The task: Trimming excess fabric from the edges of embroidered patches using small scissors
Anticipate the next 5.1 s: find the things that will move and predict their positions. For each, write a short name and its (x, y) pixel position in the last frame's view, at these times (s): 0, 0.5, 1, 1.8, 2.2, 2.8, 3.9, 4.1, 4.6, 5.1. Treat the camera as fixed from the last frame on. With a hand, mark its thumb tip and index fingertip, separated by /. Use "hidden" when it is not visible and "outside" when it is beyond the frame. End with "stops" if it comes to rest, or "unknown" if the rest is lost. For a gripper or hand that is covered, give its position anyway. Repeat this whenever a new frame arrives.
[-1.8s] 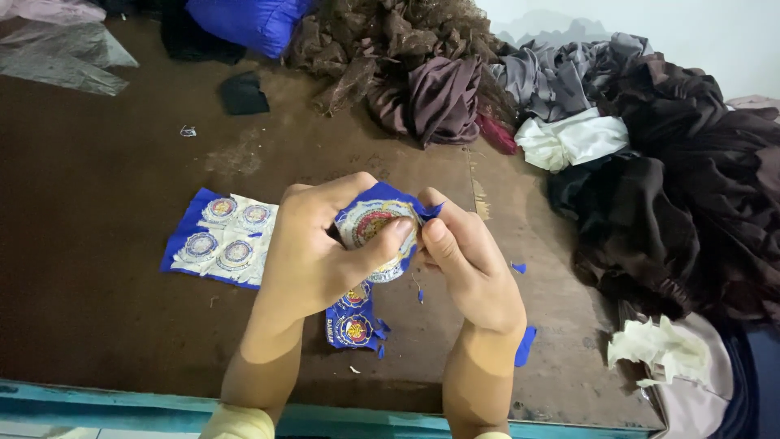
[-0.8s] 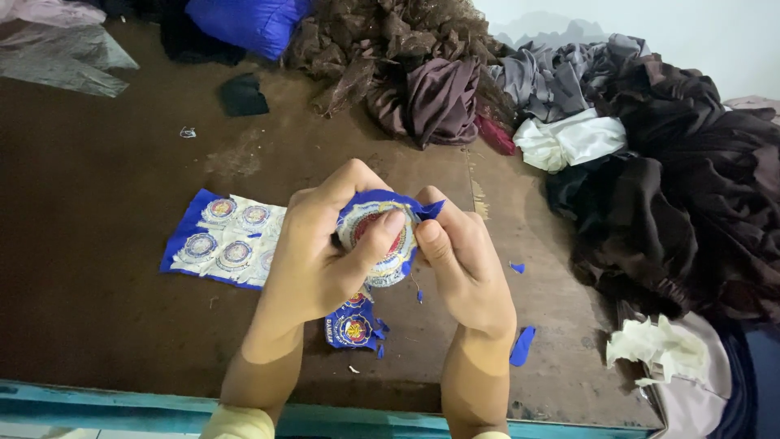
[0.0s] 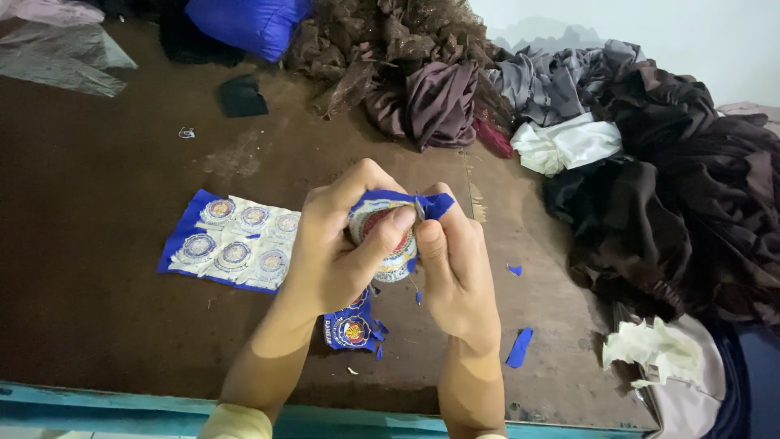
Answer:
blue embroidered emblem patch: (385, 233) (396, 223) (390, 215) (393, 219) (394, 217) (401, 213) (405, 209) (422, 175) (405, 154) (405, 163)
small thread snips: (420, 212) (470, 194) (478, 226) (453, 208) (444, 210) (450, 207) (498, 226) (509, 223) (473, 206) (415, 232)
left hand: (411, 209)/(395, 216) (412, 197)/(401, 206) (410, 192)/(404, 187) (419, 201)/(416, 197) (418, 201)/(422, 196) (426, 194)/(427, 203) (420, 198)/(397, 146) (411, 183)/(415, 174) (382, 171)/(384, 159) (375, 175)/(349, 197)
right hand: (426, 220)/(420, 243) (482, 196)/(446, 228) (425, 214)/(427, 217) (450, 216)/(448, 231) (436, 216)/(440, 233) (443, 212)/(446, 229) (442, 211)/(443, 214) (452, 201)/(463, 220) (433, 207)/(441, 208) (429, 233)/(406, 257)

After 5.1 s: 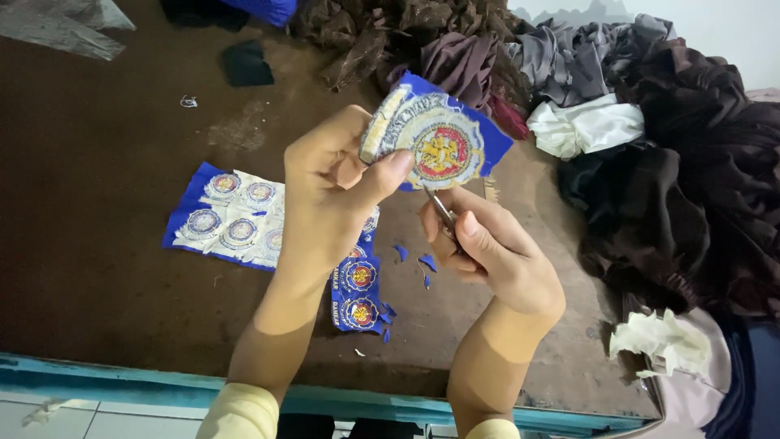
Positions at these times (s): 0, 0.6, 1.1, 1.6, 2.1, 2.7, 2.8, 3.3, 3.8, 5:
blue embroidered emblem patch: (439, 141) (448, 156) (441, 163) (443, 173) (443, 183) (440, 192) (440, 193) (448, 188) (453, 157) (457, 150)
small thread snips: (445, 217) (445, 219) (436, 217) (430, 226) (423, 226) (417, 223) (417, 223) (422, 221) (432, 207) (450, 207)
left hand: (405, 154)/(375, 177) (422, 165)/(389, 183) (419, 168)/(384, 186) (422, 176)/(392, 187) (421, 183)/(401, 188) (421, 192)/(386, 199) (422, 191)/(396, 198) (428, 189)/(409, 196) (425, 168)/(424, 165) (427, 164)/(402, 183)
right hand: (462, 220)/(431, 243) (460, 217)/(441, 252) (450, 219)/(444, 257) (442, 225)/(435, 263) (432, 233)/(430, 257) (431, 232)/(409, 235) (432, 227)/(417, 246) (434, 226)/(418, 256) (444, 212)/(442, 250) (463, 209)/(450, 247)

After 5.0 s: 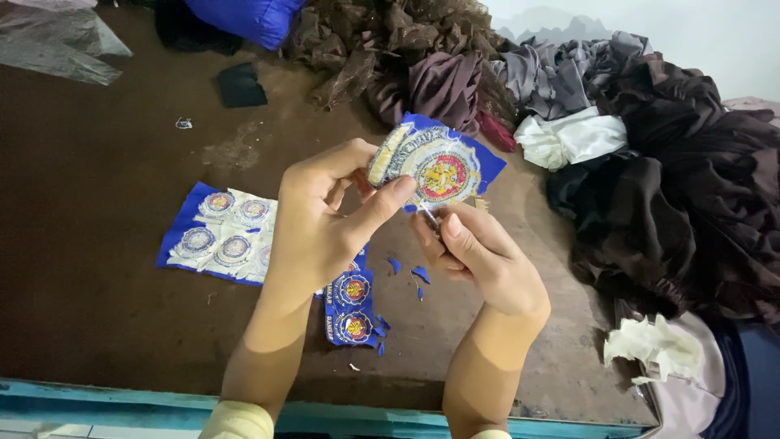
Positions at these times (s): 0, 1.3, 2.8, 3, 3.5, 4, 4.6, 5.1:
blue embroidered emblem patch: (436, 166) (434, 163) (427, 188) (424, 198) (407, 205) (398, 206) (396, 212) (391, 210)
small thread snips: (433, 219) (425, 217) (413, 229) (402, 235) (383, 231) (373, 226) stops
left hand: (409, 179)/(386, 198) (408, 182)/(376, 199) (403, 182)/(372, 208) (403, 193)/(377, 214) (390, 196)/(365, 213) (388, 200)/(389, 206) (387, 209)/(389, 214) (379, 206)/(376, 214)
right hand: (444, 221)/(435, 258) (437, 218)/(420, 258) (426, 229)/(420, 270) (417, 237)/(421, 271) (396, 236)/(401, 257) (382, 230)/(401, 259) (378, 238)/(393, 261) (376, 233)/(380, 258)

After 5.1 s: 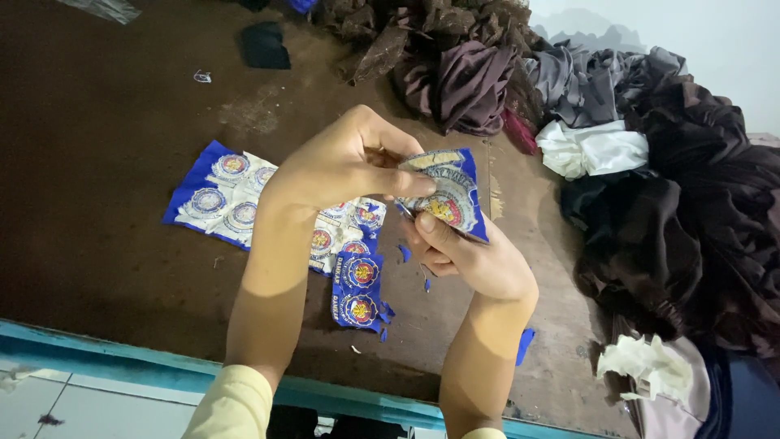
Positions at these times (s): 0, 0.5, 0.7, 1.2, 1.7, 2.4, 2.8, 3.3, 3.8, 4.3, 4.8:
blue embroidered emblem patch: (444, 196) (450, 194) (455, 195) (465, 125) (472, 134) (472, 148) (473, 152) (471, 162) (480, 136) (538, 161) (520, 130)
small thread snips: (407, 213) (413, 213) (416, 214) (432, 240) (485, 204) (500, 188) (505, 193) (504, 194) (548, 192) (601, 214) (505, 203)
left hand: (434, 191)/(425, 199) (442, 188)/(415, 200) (446, 188)/(410, 201) (437, 131)/(431, 137) (480, 175)/(455, 142) (491, 178)/(470, 156) (491, 180)/(466, 159) (484, 178)/(461, 159) (487, 179)/(468, 154) (496, 183)/(499, 159) (478, 159)/(474, 142)
right hand: (418, 218)/(414, 244) (424, 220)/(422, 252) (430, 218)/(427, 255) (422, 260)/(425, 249) (498, 217)/(461, 218) (510, 200)/(492, 220) (516, 201)/(488, 215) (519, 206)/(499, 226) (568, 189)/(528, 163) (553, 177)/(555, 192) (513, 216)/(497, 227)

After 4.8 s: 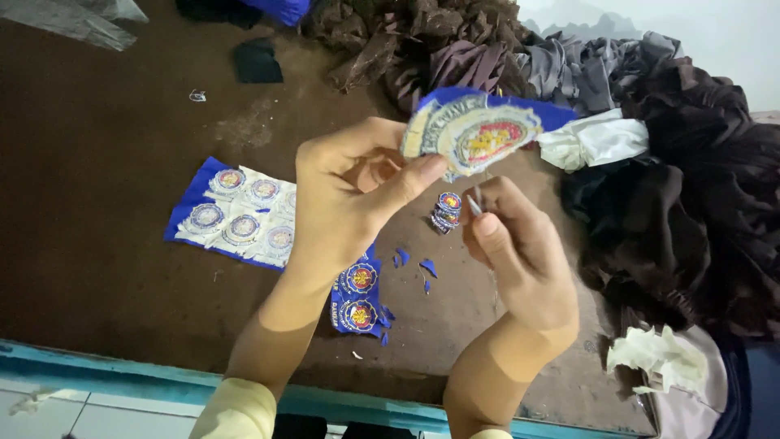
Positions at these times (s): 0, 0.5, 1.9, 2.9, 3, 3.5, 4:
blue embroidered emblem patch: (480, 133) (501, 148) (466, 126) (468, 132) (440, 113) (472, 170) (425, 192)
small thread snips: (475, 206) (472, 199) (458, 186) (470, 187) (483, 195) (551, 234) (468, 304)
left hand: (441, 165)/(437, 148) (457, 176)/(446, 174) (431, 149)/(426, 139) (434, 156)/(424, 149) (412, 146)/(407, 128) (445, 177)/(453, 162) (435, 173)/(451, 163)
right hand: (482, 220)/(471, 230) (479, 211)/(471, 235) (467, 198)/(455, 222) (480, 196)/(460, 225) (516, 187)/(483, 231) (490, 193)/(511, 182) (456, 219)/(457, 208)

